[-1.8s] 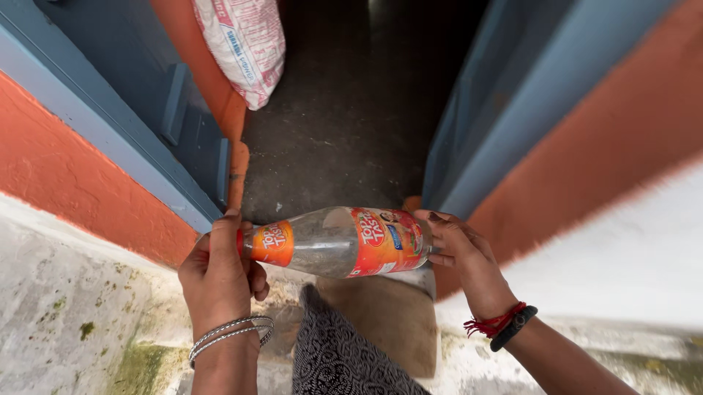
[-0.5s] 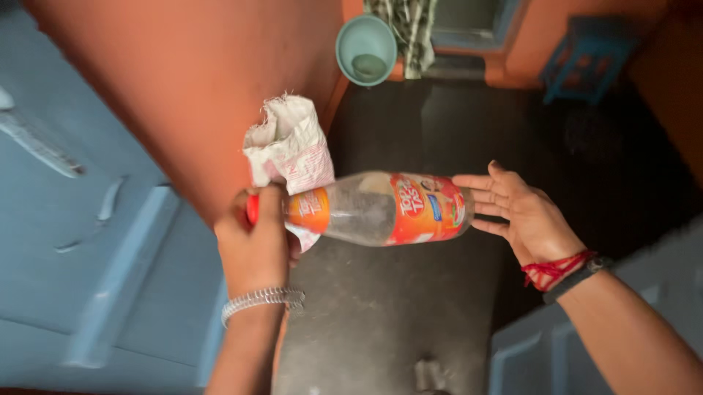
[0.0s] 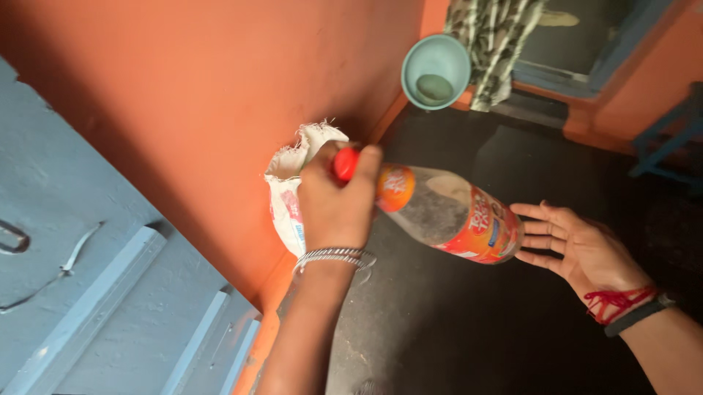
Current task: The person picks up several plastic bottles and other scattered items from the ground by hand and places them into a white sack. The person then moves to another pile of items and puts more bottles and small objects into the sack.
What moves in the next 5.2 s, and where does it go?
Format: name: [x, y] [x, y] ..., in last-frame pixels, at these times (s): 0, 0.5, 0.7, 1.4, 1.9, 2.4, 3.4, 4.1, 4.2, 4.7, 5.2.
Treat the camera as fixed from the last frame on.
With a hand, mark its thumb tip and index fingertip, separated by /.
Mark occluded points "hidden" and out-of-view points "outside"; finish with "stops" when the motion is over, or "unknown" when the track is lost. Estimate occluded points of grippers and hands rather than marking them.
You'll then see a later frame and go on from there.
clear bottle with orange label and red cap: [437, 211] [415, 117] [395, 96] [313, 49] [318, 147] [314, 182] [314, 177] [314, 177] [314, 177] hidden hidden
white woven sack with pink print: [292, 192] [292, 192] [292, 192] [292, 192] [311, 202] [307, 193] [307, 198] [311, 171] [317, 175] stops
left hand: [370, 151]/[365, 163] [375, 46]/[370, 67] [365, 25]/[359, 39] [296, 27]/[287, 37] [314, 137]/[308, 143] [310, 177]/[305, 179] [315, 205]/[315, 215] [296, 169]/[297, 169] [291, 156]/[294, 157] [284, 133]/[284, 131] [263, 237]/[244, 246]
right hand: [549, 199]/[517, 212] [491, 118]/[472, 140] [455, 104]/[439, 124] [339, 105]/[333, 118] [331, 159]/[335, 166] [328, 152]/[339, 159] [340, 159]/[340, 164] [339, 132]/[333, 139] [341, 122]/[335, 128] [344, 100]/[333, 110] [339, 177]/[326, 201]

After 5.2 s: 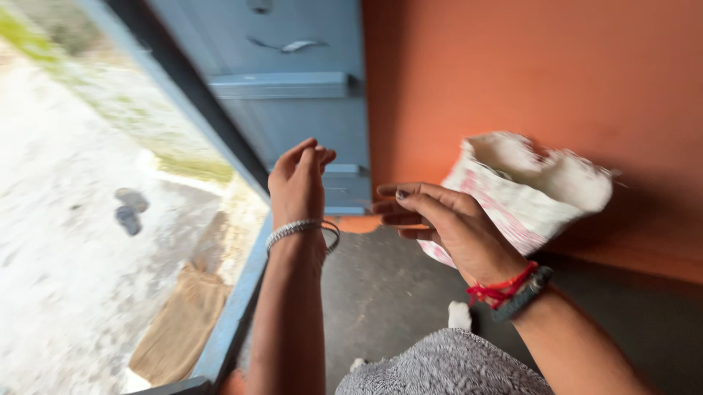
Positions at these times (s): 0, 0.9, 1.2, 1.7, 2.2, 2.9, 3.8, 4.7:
left hand: [317, 151]/[315, 143] [74, 171]/[87, 159] [39, 157]/[44, 156] outside outside outside outside outside
right hand: [409, 196]/[383, 197] [144, 188]/[128, 193] [65, 141]/[49, 142] [11, 118]/outside outside outside outside outside

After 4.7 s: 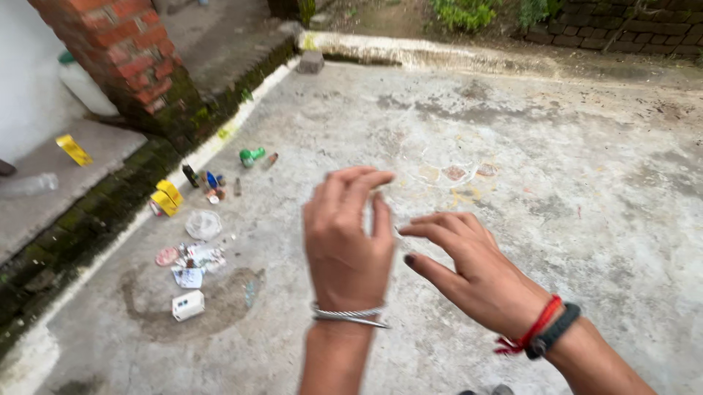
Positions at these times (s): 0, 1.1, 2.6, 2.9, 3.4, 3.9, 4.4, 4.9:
left hand: [378, 195]/[385, 175] [239, 63]/[241, 57] [202, 22]/[189, 8] [187, 7]/outside [200, 5]/[196, 2] [211, 42]/[208, 45] [238, 112]/[235, 116] [257, 154]/[241, 147]
right hand: [413, 262]/[405, 231] [354, 76]/[351, 63] outside outside [234, 3]/[228, 1] [235, 31]/[227, 32] [251, 104]/[244, 107] [259, 145]/[256, 142]

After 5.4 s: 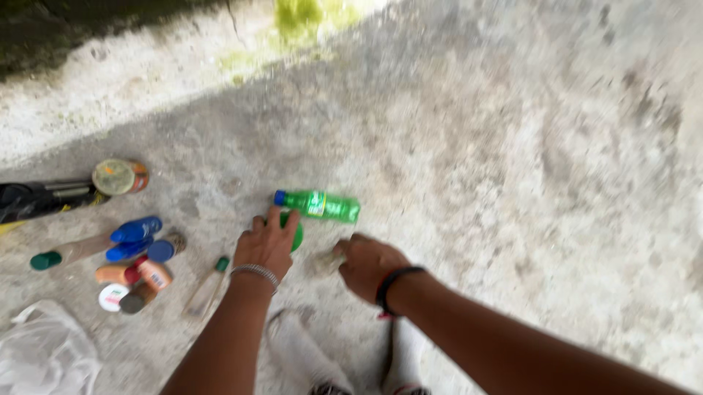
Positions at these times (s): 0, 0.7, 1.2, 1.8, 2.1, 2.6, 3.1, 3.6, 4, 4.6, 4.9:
right hand: [345, 266]/[338, 254] [431, 353]/[394, 269] unknown

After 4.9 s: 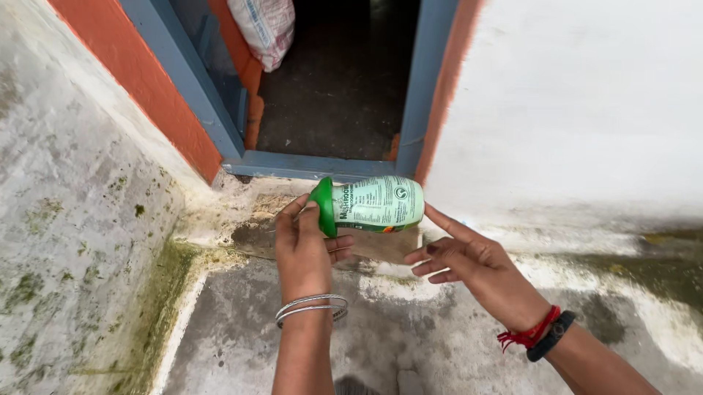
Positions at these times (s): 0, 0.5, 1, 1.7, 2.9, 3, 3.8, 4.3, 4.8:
pale green bottle with wide green cap: [368, 204] [308, 89] [298, 31] outside outside outside outside outside outside
left hand: [307, 210]/[310, 202] [259, 68]/[270, 87] [256, 14]/[266, 40] outside outside outside outside outside outside
right hand: [440, 254]/[426, 206] [350, 116]/[350, 92] [331, 48]/[333, 40] outside outside outside outside outside outside

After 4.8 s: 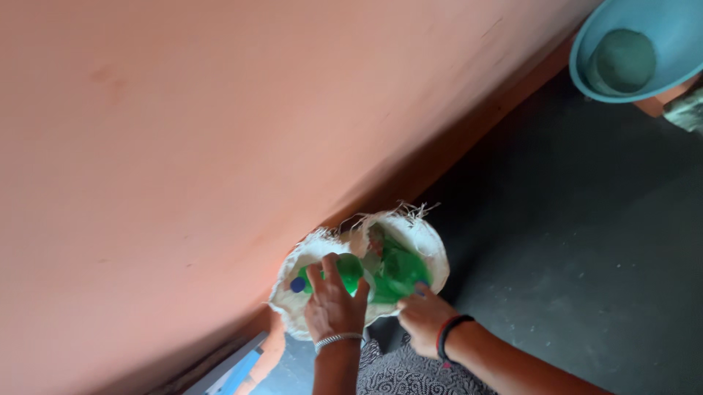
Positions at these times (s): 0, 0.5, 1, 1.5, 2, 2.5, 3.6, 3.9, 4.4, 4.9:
left hand: [365, 282]/[335, 261] [364, 306]/[365, 293] [368, 316]/[360, 307] [331, 361]/[319, 349] outside outside outside unknown
right hand: [422, 333]/[420, 332] [432, 362]/[427, 343] [406, 336]/[404, 312] [383, 364]/[371, 340] outside outside outside unknown

